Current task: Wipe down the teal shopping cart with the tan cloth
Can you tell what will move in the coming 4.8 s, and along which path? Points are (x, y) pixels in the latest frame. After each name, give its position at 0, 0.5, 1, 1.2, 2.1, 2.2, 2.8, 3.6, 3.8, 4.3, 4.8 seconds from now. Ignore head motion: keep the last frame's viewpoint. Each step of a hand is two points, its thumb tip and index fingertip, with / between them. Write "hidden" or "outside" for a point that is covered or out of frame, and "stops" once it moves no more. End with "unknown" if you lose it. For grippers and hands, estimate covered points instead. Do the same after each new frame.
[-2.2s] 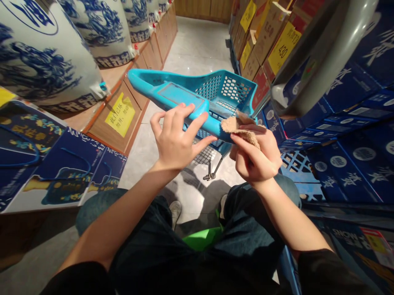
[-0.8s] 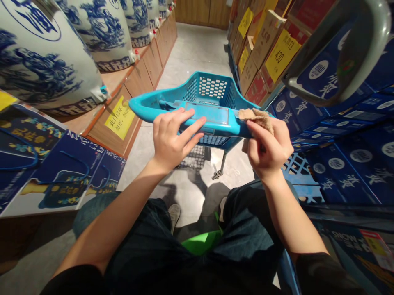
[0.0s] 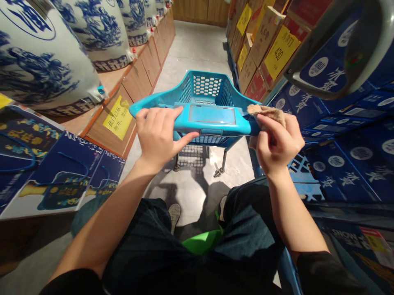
teal shopping cart: (205, 113) (206, 114) (206, 113) (206, 113) (207, 112) (206, 112) (208, 111) (199, 92) (194, 92) (192, 99) (193, 98)
tan cloth: (266, 114) (265, 113) (256, 117) (251, 116) (263, 115) (258, 116) (260, 106) (229, 68) (211, 69) (201, 65) (202, 71)
left hand: (195, 134)/(183, 109) (196, 135)/(186, 110) (197, 134)/(186, 110) (196, 135)/(185, 110) (196, 132)/(186, 110) (196, 134)/(186, 110) (200, 132)/(188, 107) (201, 99)/(189, 80) (201, 99)/(189, 81) (200, 102)/(192, 77) (200, 105)/(184, 80)
right hand: (257, 132)/(248, 118) (255, 130)/(249, 117) (247, 132)/(240, 122) (249, 137)/(237, 128) (248, 134)/(247, 123) (247, 133)/(246, 126) (250, 123)/(245, 117) (222, 78)/(216, 75) (207, 84)/(204, 78) (206, 81)/(193, 75) (206, 94)/(191, 86)

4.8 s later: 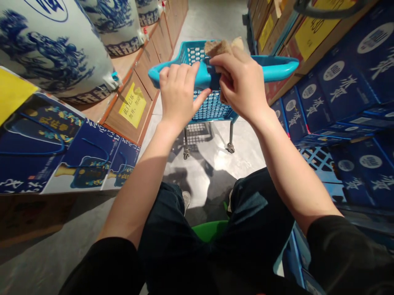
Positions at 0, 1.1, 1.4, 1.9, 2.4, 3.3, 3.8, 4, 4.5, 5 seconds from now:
tan cloth: (223, 49) (244, 45) (222, 54) (217, 53) (213, 51) (208, 54) (206, 53) (236, 42) (243, 40) (237, 44)
left hand: (217, 92)/(200, 63) (211, 92)/(206, 60) (209, 95)/(208, 61) (208, 93)/(208, 60) (210, 92)/(209, 61) (210, 95)/(210, 63) (212, 100)/(211, 61) (215, 95)/(210, 61) (213, 97)/(212, 62) (215, 93)/(211, 63)
right hand: (225, 79)/(209, 70) (243, 74)/(230, 67) (224, 82)/(211, 78) (224, 78)/(209, 77) (221, 79)/(204, 78) (213, 80)/(198, 77) (212, 79)/(195, 75) (239, 64)/(221, 58) (245, 64)/(227, 55) (232, 77)/(214, 53)

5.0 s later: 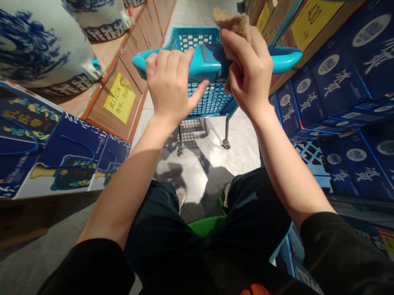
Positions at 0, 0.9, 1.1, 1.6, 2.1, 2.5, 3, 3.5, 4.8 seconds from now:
tan cloth: (234, 26) (266, 39) (289, 40) (289, 39) (277, 41) (279, 33) (282, 38) (256, 37) (243, 34)
left hand: (210, 84)/(205, 50) (208, 84)/(205, 44) (208, 83)/(206, 42) (209, 82)/(205, 47) (204, 89)/(202, 43) (208, 89)/(201, 40) (208, 92)/(194, 52) (207, 88)/(200, 47) (204, 87)/(201, 62)
right hand: (228, 66)/(207, 37) (252, 67)/(247, 46) (268, 69)/(265, 43) (257, 74)/(260, 43) (255, 74)/(254, 43) (251, 68)/(252, 34) (268, 62)/(261, 45) (242, 70)/(230, 45) (239, 58)/(222, 48)

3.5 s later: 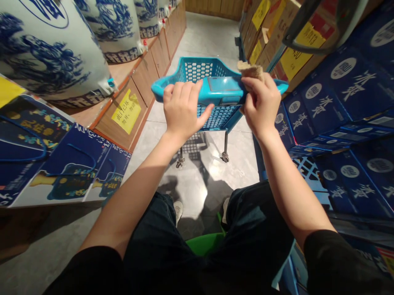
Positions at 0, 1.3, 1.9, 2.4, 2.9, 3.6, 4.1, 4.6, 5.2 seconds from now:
teal shopping cart: (207, 96) (207, 98) (211, 97) (211, 97) (211, 97) (212, 97) (213, 98) (216, 95) (218, 93)
tan cloth: (251, 71) (240, 69) (228, 69) (219, 73) (226, 70) (239, 67) (214, 79) (208, 88) (199, 92)
left hand: (211, 108)/(206, 77) (208, 108)/(206, 88) (181, 95)/(181, 97) (191, 105)/(187, 93) (196, 105)/(191, 96) (204, 105)/(200, 98) (206, 106)/(203, 97) (189, 98)/(198, 99) (185, 97)/(195, 101)
right hand: (240, 95)/(230, 76) (238, 86)/(223, 78) (226, 92)/(214, 83) (219, 93)/(205, 89) (224, 88)/(213, 82) (241, 83)/(223, 81) (221, 89)/(206, 92) (205, 103)/(197, 96) (205, 108)/(193, 103)

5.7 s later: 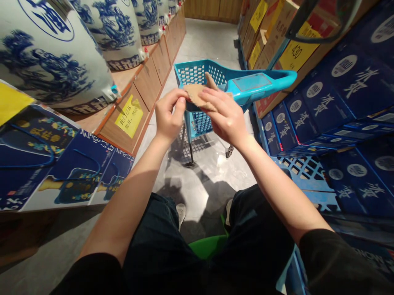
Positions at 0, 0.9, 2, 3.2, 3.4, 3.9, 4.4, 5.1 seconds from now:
tan cloth: (198, 94) (190, 95) (192, 97) (225, 84) (262, 71) (266, 70) (228, 85) (281, 71)
left hand: (182, 99)/(193, 103) (187, 107)/(184, 92) (180, 102)/(184, 89) (203, 111)/(193, 97) (202, 109)/(195, 97) (199, 109)/(193, 97) stops
right hand: (205, 111)/(194, 107) (184, 120)/(175, 117) (184, 121)/(174, 119) (223, 110)/(214, 107) (256, 95)/(249, 79) (256, 93)/(249, 79) (221, 112)/(212, 109) (265, 94)/(269, 74)

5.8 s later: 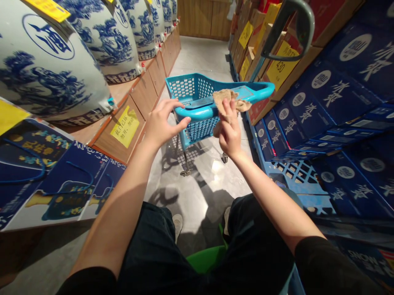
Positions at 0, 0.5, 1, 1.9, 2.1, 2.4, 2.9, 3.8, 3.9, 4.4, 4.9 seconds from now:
teal shopping cart: (206, 108) (206, 107) (210, 108) (213, 109) stops
tan cloth: (229, 101) (272, 108) (240, 125) (275, 103) (250, 94) (280, 91) (268, 90) (178, 111) (194, 109) (208, 106) (195, 110)
right hand: (222, 124)/(213, 120) (274, 104)/(276, 92) (245, 115)/(245, 112) (267, 111)/(275, 90) (246, 116)/(244, 95) (272, 99)/(275, 81) (241, 118)/(248, 89) (180, 125)/(162, 118) (194, 121)/(181, 113) (196, 124)/(190, 111) (189, 117)/(180, 108)

